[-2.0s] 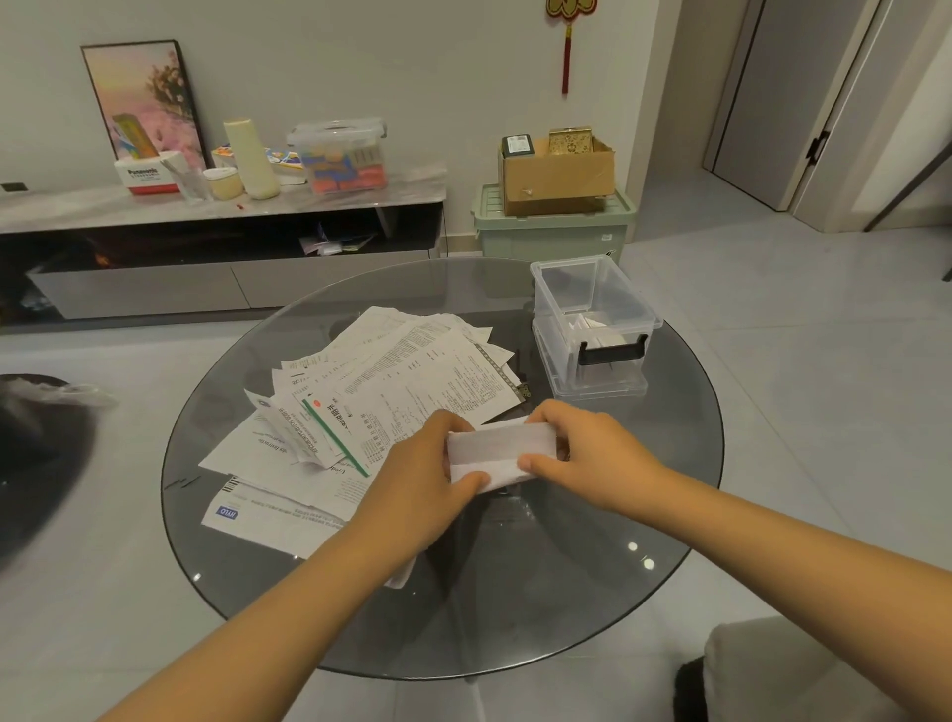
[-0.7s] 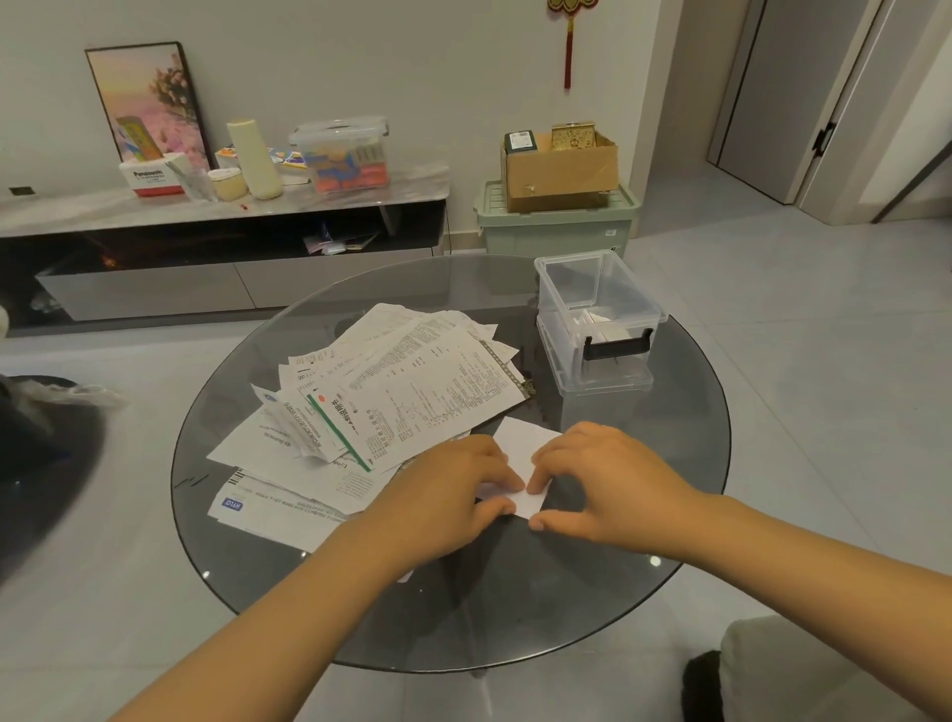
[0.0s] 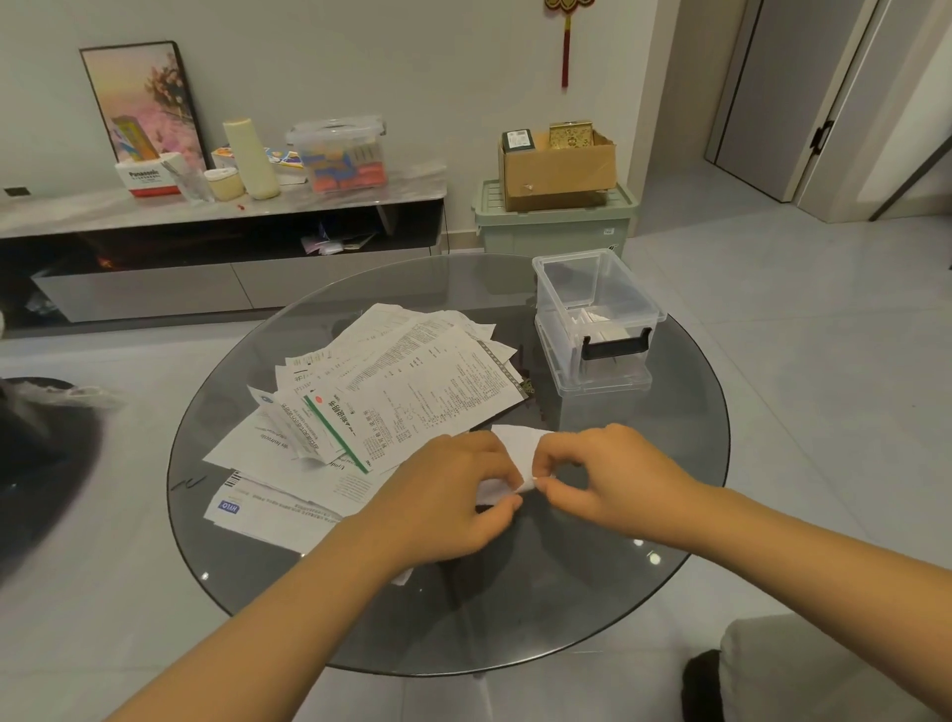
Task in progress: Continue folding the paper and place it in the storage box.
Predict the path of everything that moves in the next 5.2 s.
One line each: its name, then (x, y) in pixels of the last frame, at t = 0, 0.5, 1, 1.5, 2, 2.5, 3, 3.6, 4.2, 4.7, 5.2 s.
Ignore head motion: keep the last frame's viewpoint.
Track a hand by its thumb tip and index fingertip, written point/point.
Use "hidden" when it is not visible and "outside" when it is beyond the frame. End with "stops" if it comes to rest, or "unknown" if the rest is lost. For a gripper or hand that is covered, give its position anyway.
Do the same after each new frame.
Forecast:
white folded paper slip: (515, 454) (524, 460) (525, 466) (534, 451) (537, 362) (619, 267) (617, 296) hidden hidden hidden hidden
left hand: (521, 495)/(522, 488) (515, 468)/(520, 426) (532, 484)/(524, 444) (521, 435)/(515, 444) (508, 356)/(510, 361) (577, 275)/(592, 275) (608, 284)/(605, 323) (590, 275)/(604, 295) (567, 269)/(589, 241) (440, 384)/(442, 353) (422, 436)/(410, 411)
right hand: (535, 477)/(531, 476) (540, 468)/(531, 423) (546, 460)/(535, 440) (541, 441)/(543, 441) (563, 351)/(566, 351) (648, 263)/(649, 261) (628, 275)/(621, 278) (638, 287)/(632, 300) (603, 292)/(590, 278) (493, 372)/(469, 344) (479, 415)/(453, 389)

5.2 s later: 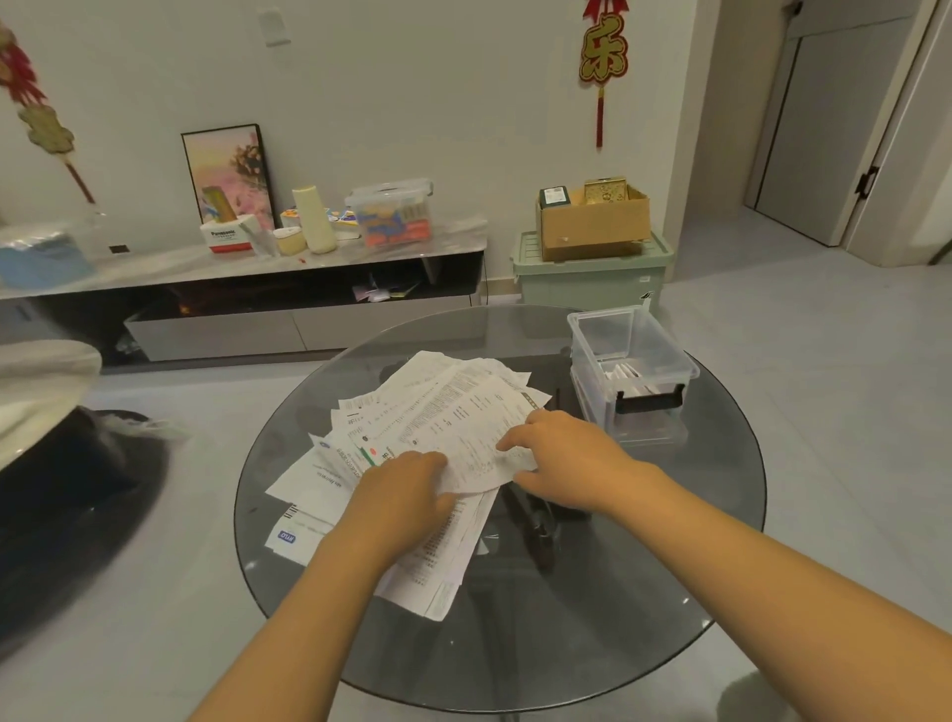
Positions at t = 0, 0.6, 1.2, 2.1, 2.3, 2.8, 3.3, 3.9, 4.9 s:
printed leaflet with black edge marks: (476, 439) (513, 464) (521, 490) (532, 490) (529, 491) (517, 488) (542, 524) (533, 528) (523, 504)
left hand: (460, 479)/(449, 454) (511, 476)/(502, 456) (504, 521)/(488, 428) (503, 475)/(505, 491) (524, 501)/(510, 471) (500, 493)/(496, 444) (519, 501)/(526, 495) (546, 585)/(548, 517) (535, 527)/(534, 478)
right hand: (513, 461)/(489, 435) (530, 479)/(554, 482) (552, 500)/(533, 419) (540, 483)/(551, 490) (539, 490)/(546, 469) (536, 471)/(522, 432) (559, 533)/(543, 507) (548, 544)/(538, 533) (526, 520)/(520, 481)

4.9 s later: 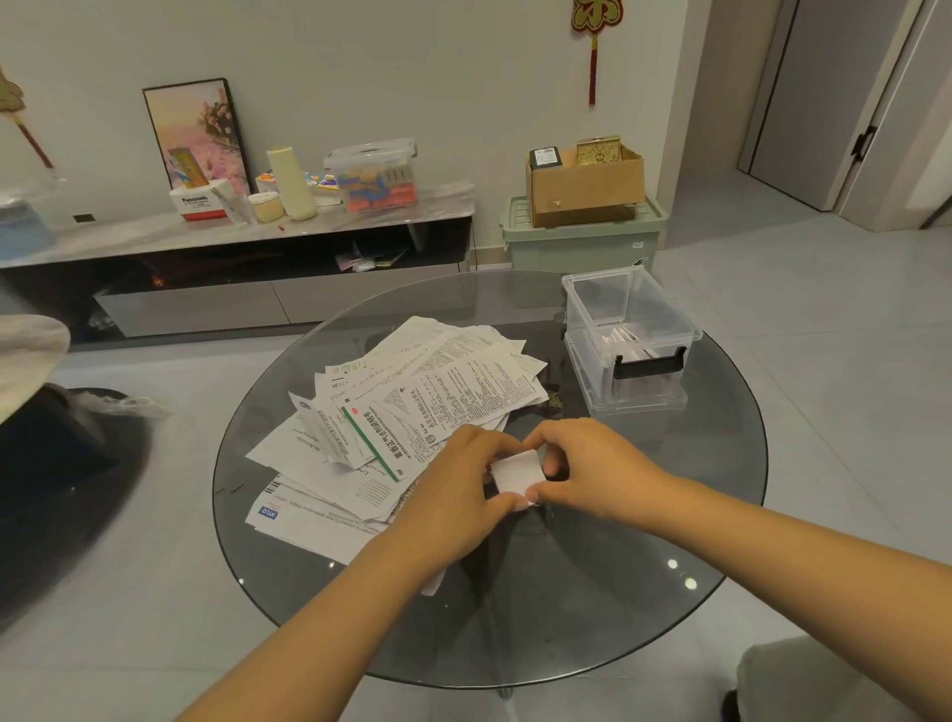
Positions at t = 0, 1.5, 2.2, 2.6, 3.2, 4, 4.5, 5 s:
printed leaflet with black edge marks: (518, 473) (630, 446) (644, 443) stops
small printed leaflet with blank back: (467, 392) (497, 401) (519, 427) (529, 448) (523, 475) (547, 480) (543, 485) (539, 487)
left hand: (530, 496)/(529, 446) (491, 425)/(473, 410) (533, 440)/(513, 460) (533, 484)/(532, 471) (512, 481)/(498, 469) (521, 490)/(532, 466) (557, 518)/(543, 474) (531, 491)/(530, 474)
right hand: (520, 489)/(514, 450) (649, 434)/(662, 429) (549, 461)/(527, 437) (548, 468)/(541, 471) (556, 471)/(572, 466) (562, 494)/(537, 461) (575, 508)/(545, 464) (546, 481)/(550, 470)

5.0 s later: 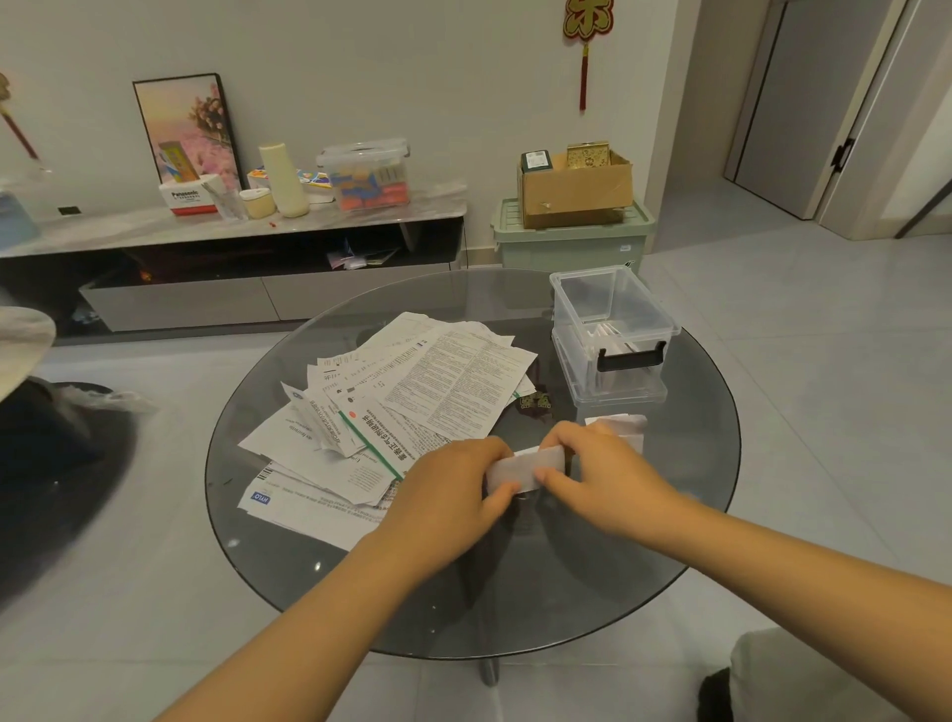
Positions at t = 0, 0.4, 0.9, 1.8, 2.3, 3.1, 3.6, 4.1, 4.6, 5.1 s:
printed leaflet with black edge marks: (619, 430) (619, 430) (619, 430) (619, 430) (619, 430) (599, 385) (572, 351) (583, 233) (643, 219) hidden
small printed leaflet with blank back: (525, 470) (520, 471) (514, 477) (608, 401) (611, 411) (582, 393) (547, 373) (557, 297) (633, 272) hidden
left hand: (518, 476)/(517, 461) (510, 482)/(514, 445) (508, 500)/(519, 441) (590, 418)/(594, 420) (596, 423)/(594, 398) (578, 412)/(574, 392) (547, 370)/(540, 356) (551, 293)/(546, 270) (611, 305)/(632, 317) (596, 310)/(624, 335)
right hand: (532, 468)/(536, 456) (526, 463)/(513, 436) (534, 468)/(533, 435) (607, 414)/(619, 391) (617, 423)/(622, 402) (603, 408)/(606, 412) (573, 387)/(573, 377) (580, 298)/(572, 305) (664, 272)/(653, 278) (648, 304)/(640, 306)

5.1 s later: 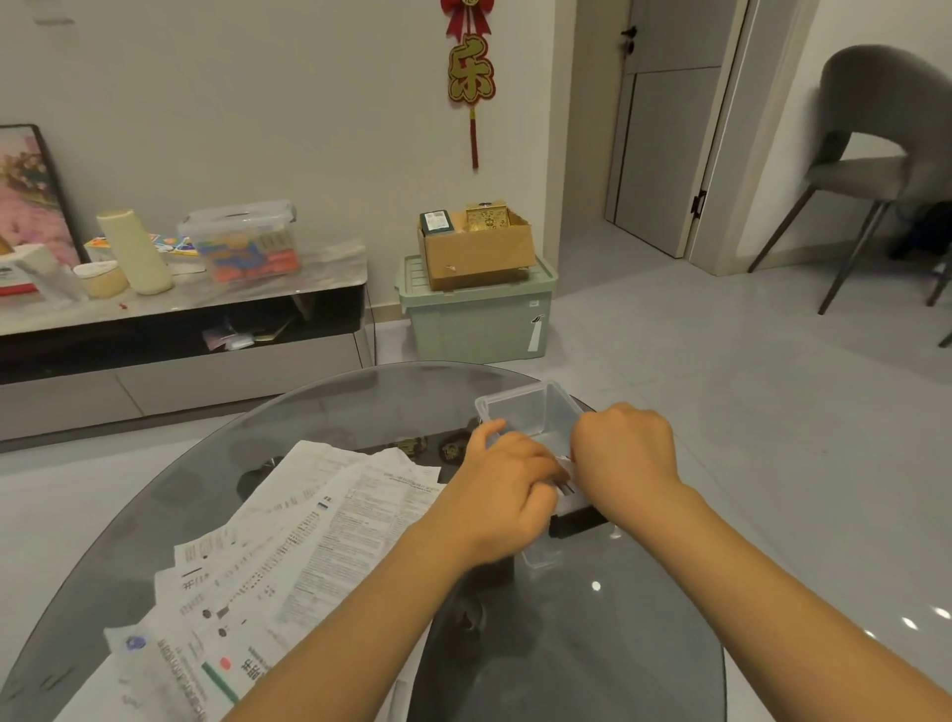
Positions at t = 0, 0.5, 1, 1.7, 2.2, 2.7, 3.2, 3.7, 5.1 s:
densely printed leaflet with blue logo: (354, 529) (354, 529) (354, 529) (388, 549) (406, 556) (432, 605) (457, 627) (471, 643) (447, 626)
left hand: (543, 477)/(571, 480) (551, 478)/(580, 470) (498, 509)/(518, 456) (370, 705)/(338, 618) (386, 694)/(367, 686) (397, 711)/(388, 688) (420, 691)/(362, 592) (436, 680)/(414, 591) (427, 697)/(423, 640)
right hand: (592, 441)/(582, 440) (583, 475)/(583, 451) (526, 469)/(514, 444) (429, 639)/(411, 590) (413, 680)/(400, 635) (477, 681)/(462, 690) (524, 614)/(518, 625) (544, 667)/(565, 679) (469, 671)/(459, 612)

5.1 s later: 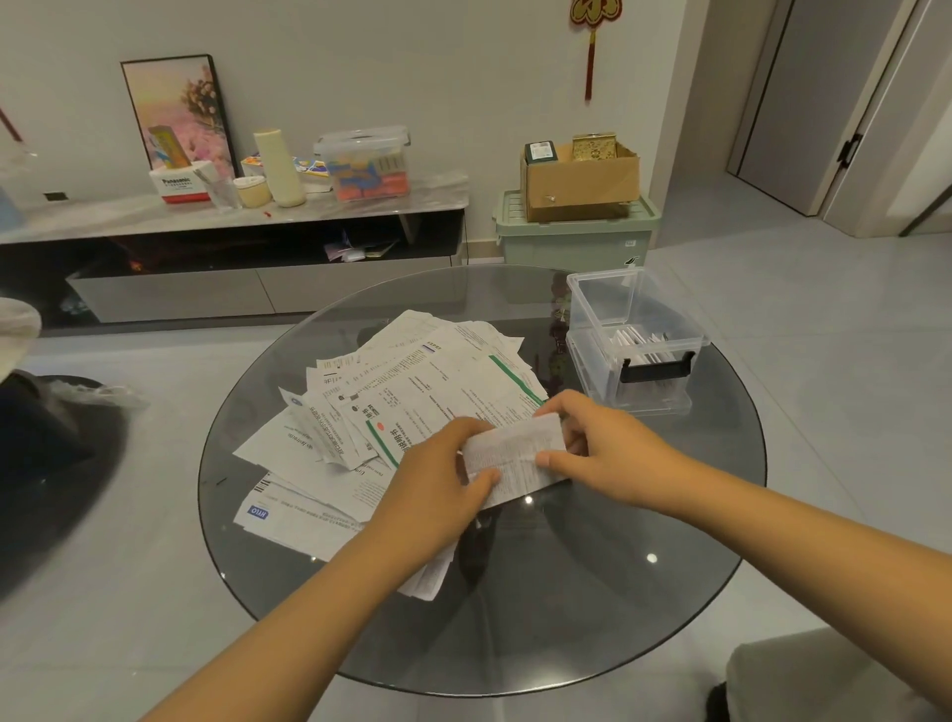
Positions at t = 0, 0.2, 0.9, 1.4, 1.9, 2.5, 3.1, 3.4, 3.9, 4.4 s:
densely printed leaflet with blue logo: (515, 456) (510, 462) (518, 474) (528, 464) (533, 462) (581, 461) (624, 431) (632, 433) (629, 431) (648, 416)
left hand: (499, 464)/(500, 425) (492, 475)/(484, 403) (477, 476)/(510, 456) (517, 478)/(515, 429) (515, 488)/(523, 489) (565, 495)/(584, 470) (620, 479)/(624, 441) (632, 473)/(629, 428) (624, 478)/(631, 426) (528, 466)/(504, 401)
right hand: (534, 454)/(531, 417) (529, 470)/(528, 399) (511, 518)/(519, 456) (537, 456)/(564, 470) (534, 475)/(534, 418) (639, 535)/(627, 522) (649, 439)/(625, 423) (654, 430)/(632, 412) (666, 461)/(649, 431) (594, 486)/(575, 461)

